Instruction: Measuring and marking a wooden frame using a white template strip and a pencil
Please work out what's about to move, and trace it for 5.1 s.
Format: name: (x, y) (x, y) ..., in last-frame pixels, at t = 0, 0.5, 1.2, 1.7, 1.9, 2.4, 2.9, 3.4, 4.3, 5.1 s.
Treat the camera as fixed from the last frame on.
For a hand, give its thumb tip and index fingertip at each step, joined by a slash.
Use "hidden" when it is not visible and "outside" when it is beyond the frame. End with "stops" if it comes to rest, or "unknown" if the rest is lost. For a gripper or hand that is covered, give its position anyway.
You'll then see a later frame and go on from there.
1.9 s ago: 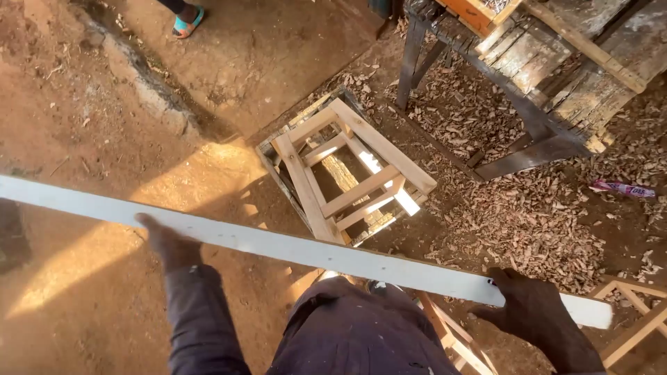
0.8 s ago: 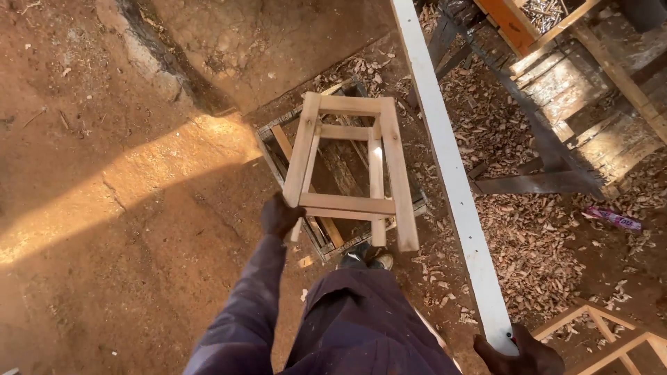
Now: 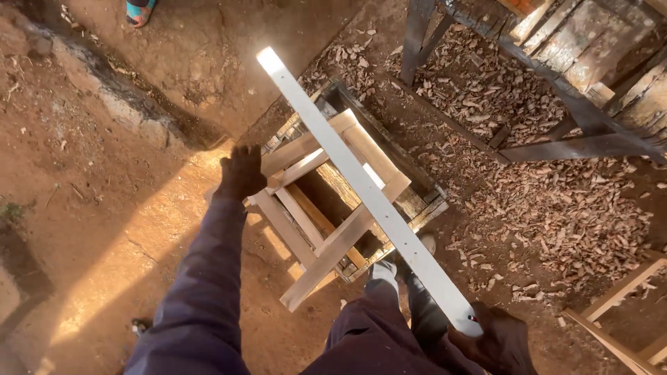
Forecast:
long white template strip: (377, 203) (377, 169) (382, 165) (385, 165) (384, 167) (392, 169) stops
pale wooden stool frame: (325, 203) (308, 196) (298, 198) stops
left hand: (260, 174)/(255, 151) (356, 127)/(323, 106) (358, 118)/(342, 126) (361, 116)/(345, 124) (363, 115)/(349, 123) (363, 117)/(345, 125) (363, 117)/(348, 123) (362, 116)/(342, 121) stops
right hand: (450, 327)/(468, 313) (440, 266)/(452, 246) (437, 254)/(451, 245) (436, 253)/(452, 249) (436, 256)/(443, 236) (441, 243)/(452, 243) (440, 238)/(456, 246) (440, 235)/(457, 244) (446, 232)/(463, 243) (446, 233)/(457, 244)

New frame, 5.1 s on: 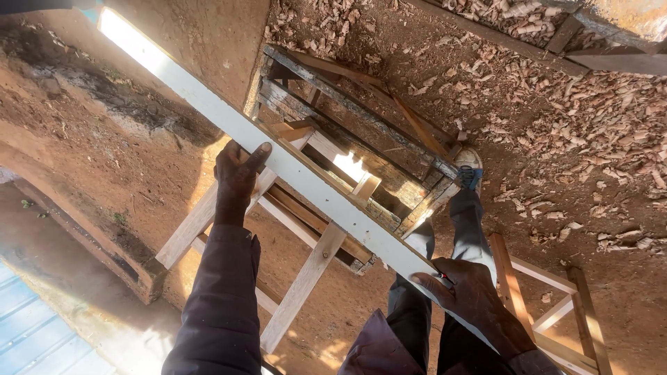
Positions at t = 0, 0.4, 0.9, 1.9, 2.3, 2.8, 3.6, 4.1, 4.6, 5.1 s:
long white template strip: (329, 202) (329, 202) (330, 202) (327, 203) (326, 203) (317, 193) (314, 192) (324, 201) stops
red pencil: (443, 278) (441, 278) (444, 277) (443, 273) (397, 190) (272, 122) (283, 135) (366, 197) (362, 204) (365, 204)
left hand: (269, 146)/(246, 164) (267, 145)/(244, 163) (270, 147)/(236, 139) (262, 150)/(239, 130) stops
right hand: (418, 278)/(441, 284) (416, 277)/(438, 283) (417, 278)/(432, 278) (417, 278)/(424, 269) (402, 191)/(386, 190) (266, 124)/(259, 118) (279, 128)/(273, 125) (359, 197)/(352, 190) (359, 202)/(350, 196) (362, 204)/(352, 197)

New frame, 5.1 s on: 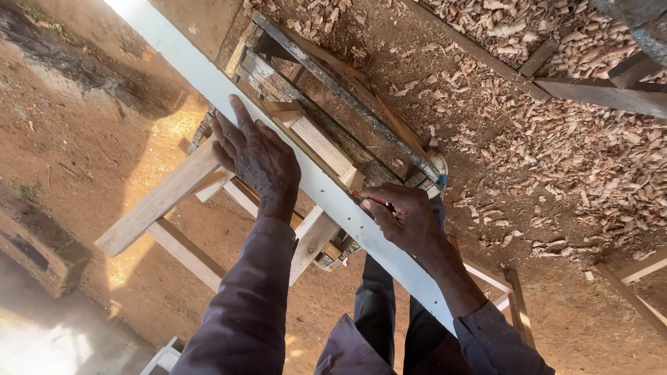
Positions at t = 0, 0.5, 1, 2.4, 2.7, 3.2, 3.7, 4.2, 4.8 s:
red pencil: (372, 199) (381, 211) (368, 196) (399, 237) (399, 237) (399, 237) (399, 236) (397, 244) (396, 241)
right hand: (369, 198)/(358, 190) (390, 217)/(374, 210) (381, 196)/(367, 186) (385, 236)/(378, 227) (385, 236)/(378, 228) (386, 235)/(378, 228) (385, 235)/(378, 227) (385, 240)/(378, 229) (384, 242)/(379, 238)

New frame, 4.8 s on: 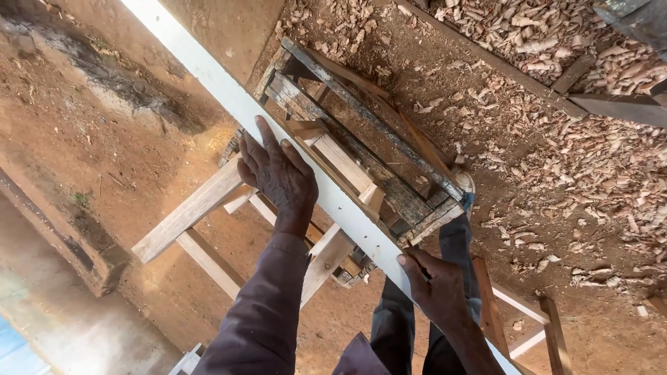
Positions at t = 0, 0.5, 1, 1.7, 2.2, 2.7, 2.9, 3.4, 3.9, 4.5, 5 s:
long white template strip: (340, 207) (340, 205) (339, 206) (339, 205) (339, 205) (339, 202) (337, 200) (333, 194) (333, 196) (338, 202) (344, 206)
red pencil: (417, 261) (417, 257) (416, 256) (417, 256) (417, 260) (370, 169) (316, 116) (298, 117) (297, 109) (362, 167) (377, 206)
right hand: (404, 261)/(399, 257) (402, 260)/(408, 277) (403, 264)/(397, 256) (402, 262)/(397, 255) (403, 261)/(398, 260) (366, 164)/(354, 158) (317, 117)/(306, 110) (311, 118)/(310, 132) (307, 108)/(317, 128) (377, 166)/(361, 165) (391, 213)/(376, 198)

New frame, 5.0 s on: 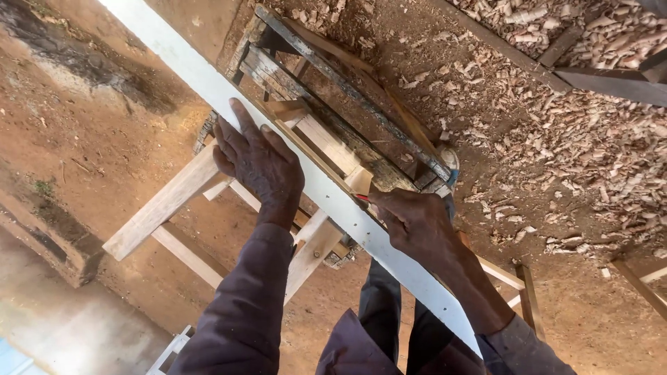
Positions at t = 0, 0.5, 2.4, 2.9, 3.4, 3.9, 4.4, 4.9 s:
long white template strip: (329, 197) (331, 201) hidden hidden (342, 227) (244, 339) (216, 340) (200, 330)
pale wooden stool frame: (246, 203) (246, 203) (246, 203) (246, 203) (262, 221) (245, 250) (225, 292) (241, 239)
red pencil: (365, 198) (397, 215) hidden hidden hidden hidden outside outside
right hand: (379, 205)/(364, 190) (413, 213)/(398, 206) unknown

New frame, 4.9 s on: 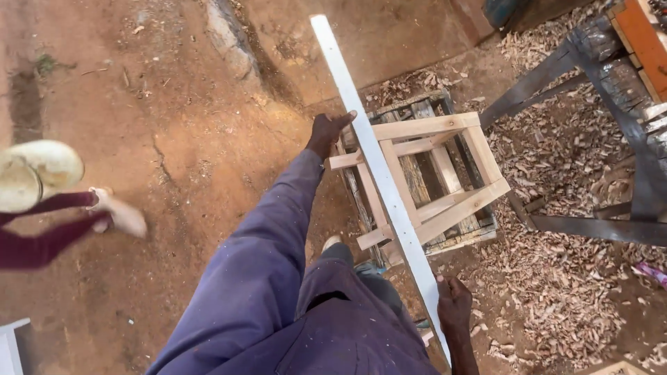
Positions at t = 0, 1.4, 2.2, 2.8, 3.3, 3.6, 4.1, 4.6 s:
long white template strip: (392, 203) (370, 173) (370, 171) (379, 193) stops
red pencil: (442, 277) (428, 259) (423, 259) (424, 269) stops
left hand: (356, 114)/(333, 122) (339, 103)/(328, 103) (348, 118)/(339, 117) (350, 117)/(343, 119) (349, 116)/(343, 117) (349, 116)/(340, 115) (350, 116)/(344, 120) (352, 115)/(346, 121)

